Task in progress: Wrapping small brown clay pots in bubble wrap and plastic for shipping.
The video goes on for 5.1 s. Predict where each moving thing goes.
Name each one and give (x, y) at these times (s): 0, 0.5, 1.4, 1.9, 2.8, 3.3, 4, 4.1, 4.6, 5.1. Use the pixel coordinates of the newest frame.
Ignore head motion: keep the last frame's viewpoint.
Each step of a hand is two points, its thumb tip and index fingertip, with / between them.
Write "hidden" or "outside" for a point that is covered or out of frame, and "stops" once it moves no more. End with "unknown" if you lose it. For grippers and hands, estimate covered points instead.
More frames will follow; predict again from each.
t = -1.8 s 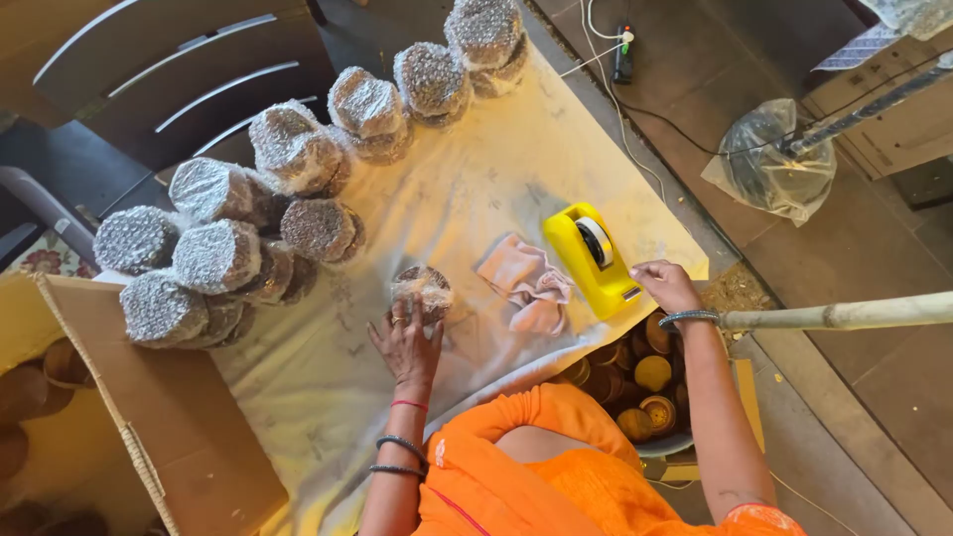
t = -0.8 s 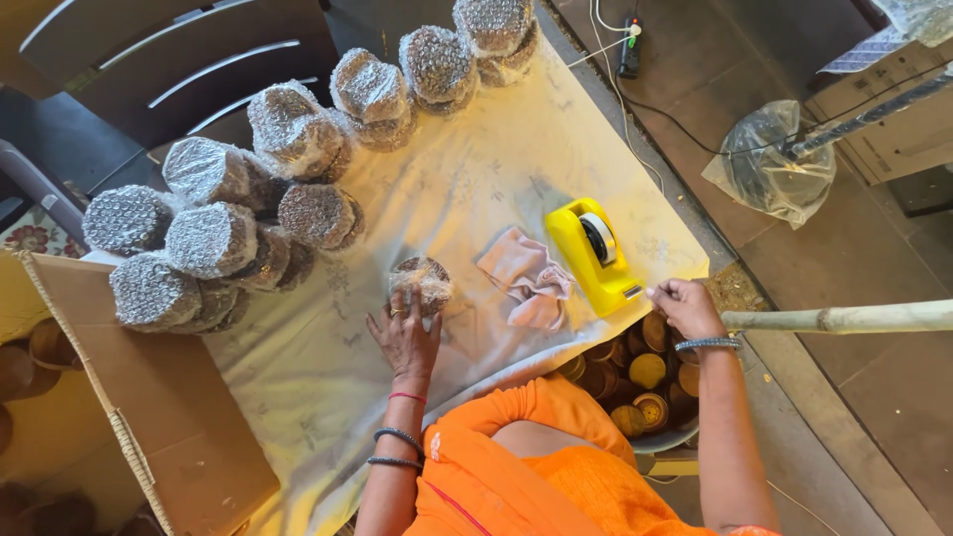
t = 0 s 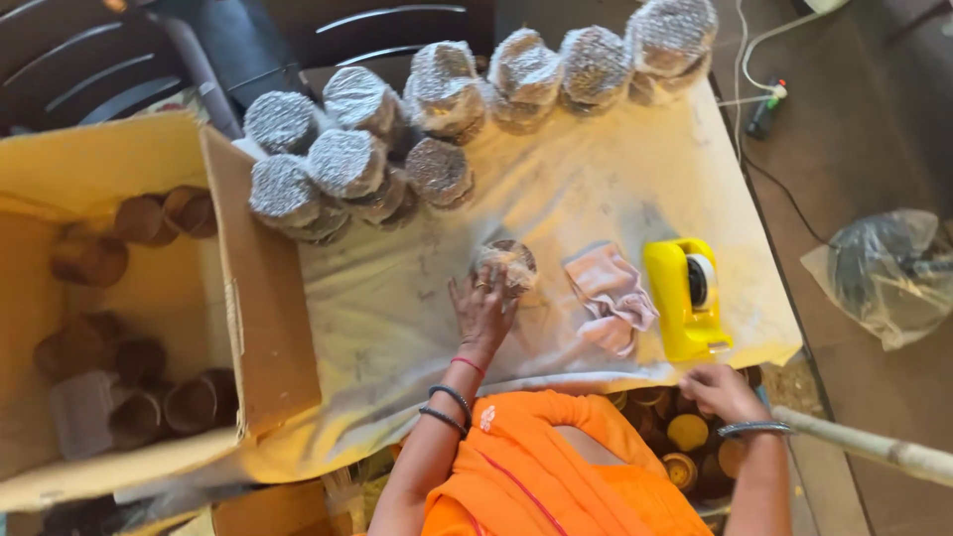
bubble-wrapped clay pot: (506, 265) (502, 266) (503, 267) (505, 266) (511, 263) (513, 260) (533, 209) (534, 187) (522, 160) (523, 164)
left hand: (515, 302)/(502, 267) (518, 299)/(503, 265) (517, 300)/(505, 265) (520, 299)/(505, 267) (457, 256)/(477, 274) (494, 281)/(483, 269) (453, 298)/(460, 299) (451, 299)/(460, 302) stops
right hand: (683, 382)/(690, 392) (513, 258)/(518, 263) (517, 261)/(526, 259) (515, 269)/(533, 262) (546, 281)/(545, 263) (534, 264)/(543, 256) (556, 216)/(553, 222) (558, 196)/(556, 202) (541, 172)/(542, 179) (540, 170)/(547, 168)

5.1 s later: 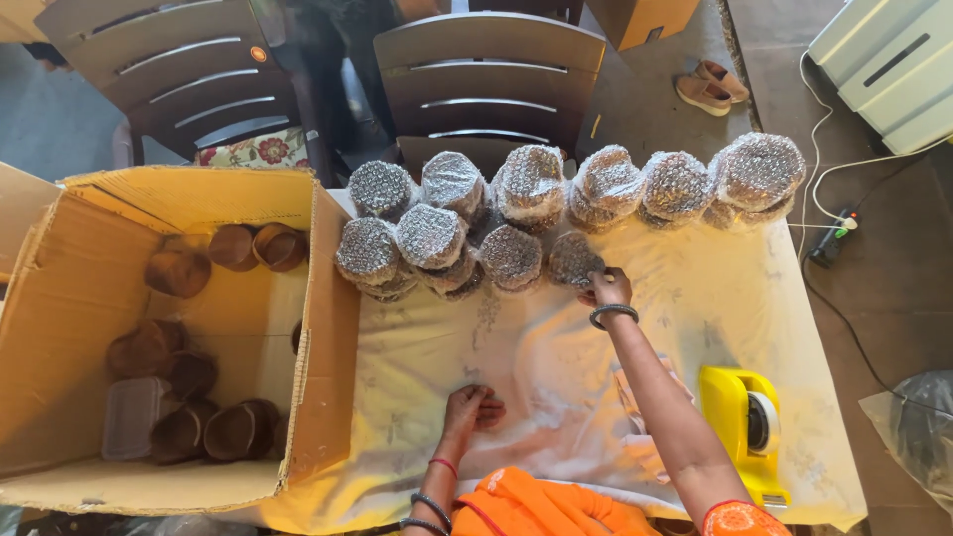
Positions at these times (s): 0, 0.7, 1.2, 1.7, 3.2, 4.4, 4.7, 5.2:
bubble-wrapped clay pot: (573, 261) (554, 260) stops
pink cloth: (667, 384) (667, 384) (625, 451) (515, 326) (620, 359) (605, 361) (518, 369) (510, 358)
small brown clay pot: hidden hidden hidden hidden hidden (296, 351) (480, 365) (513, 390)
left hand: (483, 386)/(492, 393) (482, 388)/(490, 395) (490, 404)/(495, 411) (483, 443)/(482, 430) (265, 369)/(269, 341) (276, 353)/(285, 347) (485, 373)/(495, 363) (519, 394)/(531, 383)
right hand: (589, 270)/(595, 268) (589, 310)/(605, 297) (634, 450)/(626, 422) (512, 352)/(516, 321) (601, 393)/(604, 382) (592, 384)/(600, 377) (520, 412)/(518, 389) (522, 387)/(521, 365)

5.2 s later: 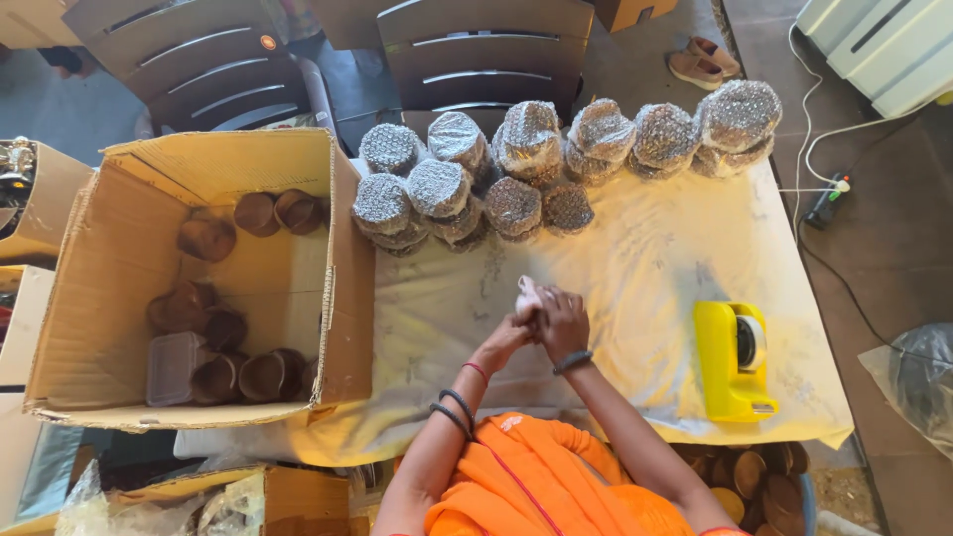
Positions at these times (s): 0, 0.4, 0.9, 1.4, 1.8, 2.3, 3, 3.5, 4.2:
pink cloth: (527, 296) (541, 320) (540, 300) (529, 302) (531, 307) (561, 272) (569, 298) (560, 309) (542, 289)
small brown clay pot: (532, 320) (530, 308) (536, 332) (528, 331) (528, 331) (547, 305) (557, 311) (525, 322) (524, 316)
left hand: (538, 322)/(548, 313) (529, 306)/(537, 305) (540, 357)/(538, 344) (542, 344)/(546, 330) (542, 339)/(541, 339) (543, 318)/(552, 304) (544, 328)/(554, 317) (485, 290)/(510, 289) (511, 283)/(536, 270)
right hand: (541, 307)/(540, 287) (556, 341)/(543, 317) (541, 299)/(536, 304) (542, 320)/(538, 297) (539, 315)/(535, 301) (575, 275)/(556, 282) (576, 281)/(553, 279) (553, 317)/(548, 307) (542, 301)/(534, 286)

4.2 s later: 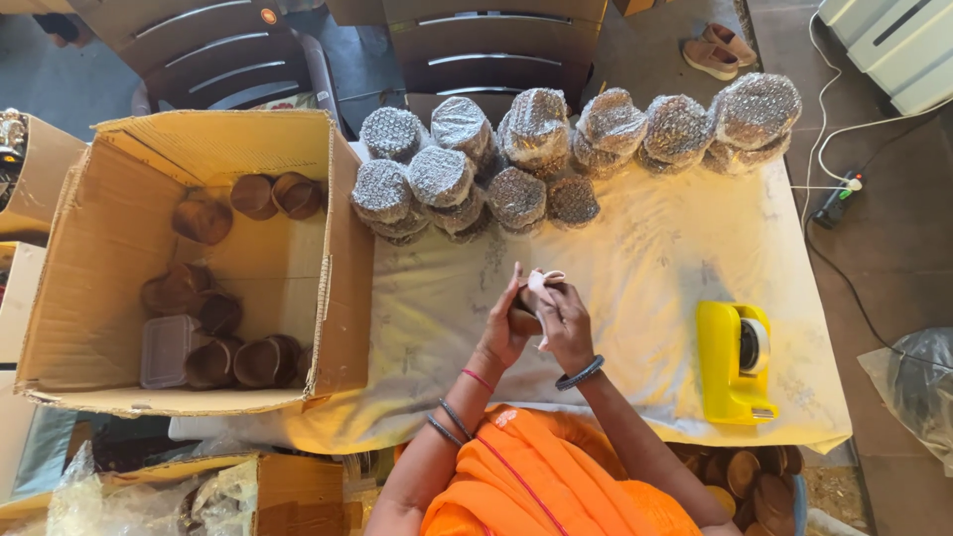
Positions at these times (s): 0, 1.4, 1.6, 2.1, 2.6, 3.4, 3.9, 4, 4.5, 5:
pink cloth: (545, 287) (541, 303) (532, 323) (544, 306) (535, 316) (552, 303) (545, 308) (555, 306) (537, 312) (545, 318)
small brown clay pot: (526, 313) (533, 298) (534, 304) (529, 301) (532, 306) (536, 301) (535, 297) (525, 294) (534, 297) (537, 292)
right hand: (545, 300)/(537, 284) (533, 311)/(530, 286) (514, 339)/(526, 314) (525, 321)/(524, 307) (549, 331)/(532, 310) (535, 314)/(533, 296) (530, 323)/(530, 309) (551, 322)/(550, 302) (549, 315)/(539, 294) (539, 319)/(528, 304)

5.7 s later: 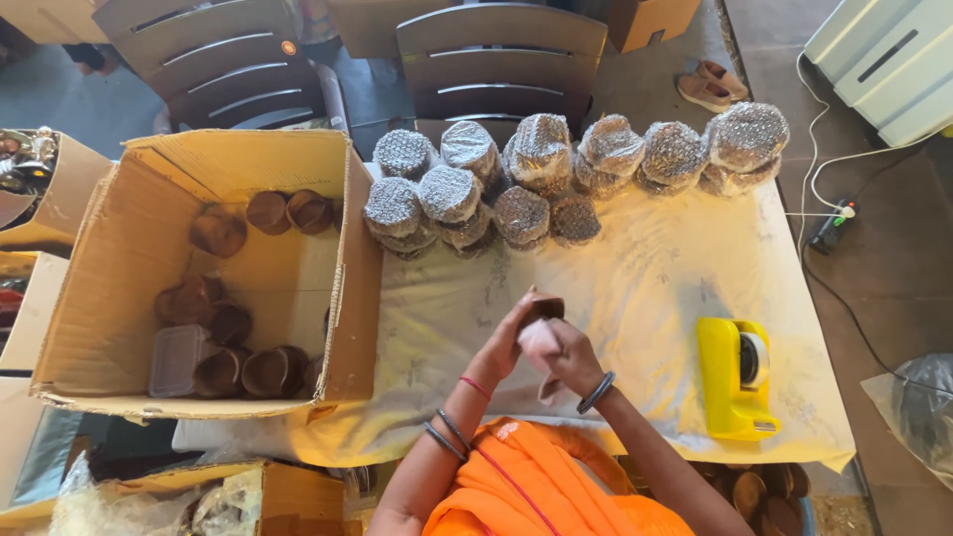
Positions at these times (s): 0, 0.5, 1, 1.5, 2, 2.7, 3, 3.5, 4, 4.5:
pink cloth: (539, 344) (557, 326) (567, 304) (558, 319) (565, 316) (578, 317) (554, 309) (570, 321) (545, 347) (529, 358)
small brown clay pot: (542, 314) (542, 307) (534, 319) (543, 337) (521, 306) (515, 300) (541, 336) (543, 325) (537, 315) (536, 321)
left hand: (530, 298)/(552, 297) (536, 301)/(542, 285) (514, 288)/(541, 297) (540, 307)/(554, 321) (496, 285)/(521, 285) (490, 280)/(507, 272) (529, 310)/(539, 299) (523, 300)/(542, 293) (525, 294)/(534, 285) (515, 297)/(528, 287)
right hand: (541, 346)/(540, 333) (545, 320)/(538, 323) (559, 312)/(568, 294) (555, 322)/(562, 308) (563, 324)/(555, 305) (572, 317)/(576, 305) (555, 314)/(555, 300) (561, 325)/(564, 321) (528, 349)/(527, 333) (532, 351)/(531, 330)

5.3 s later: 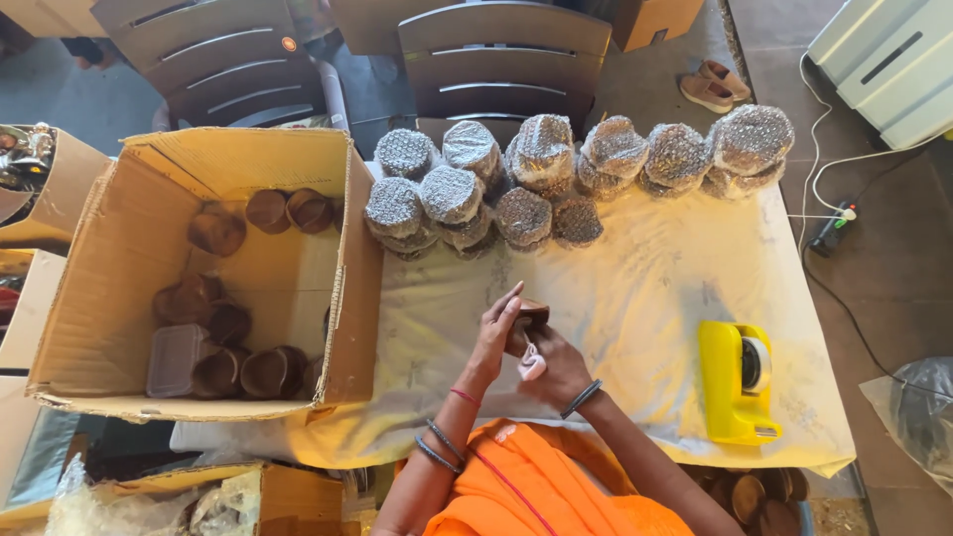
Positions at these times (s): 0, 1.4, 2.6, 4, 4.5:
pink cloth: (532, 362) (528, 380) (552, 325) (594, 305) (598, 320)
small brown clay pot: (526, 325) (530, 321) (528, 314) (570, 329) (567, 319)
left hand: (516, 302)/(522, 285) (522, 300)/(536, 297) (516, 298)/(518, 288) (552, 311)/(565, 310) (553, 300)/(562, 294)
right hand: (525, 362)/(523, 334) (520, 375)/(520, 349) (548, 353)/(541, 320) (590, 303)/(582, 292) (591, 308)/(587, 301)

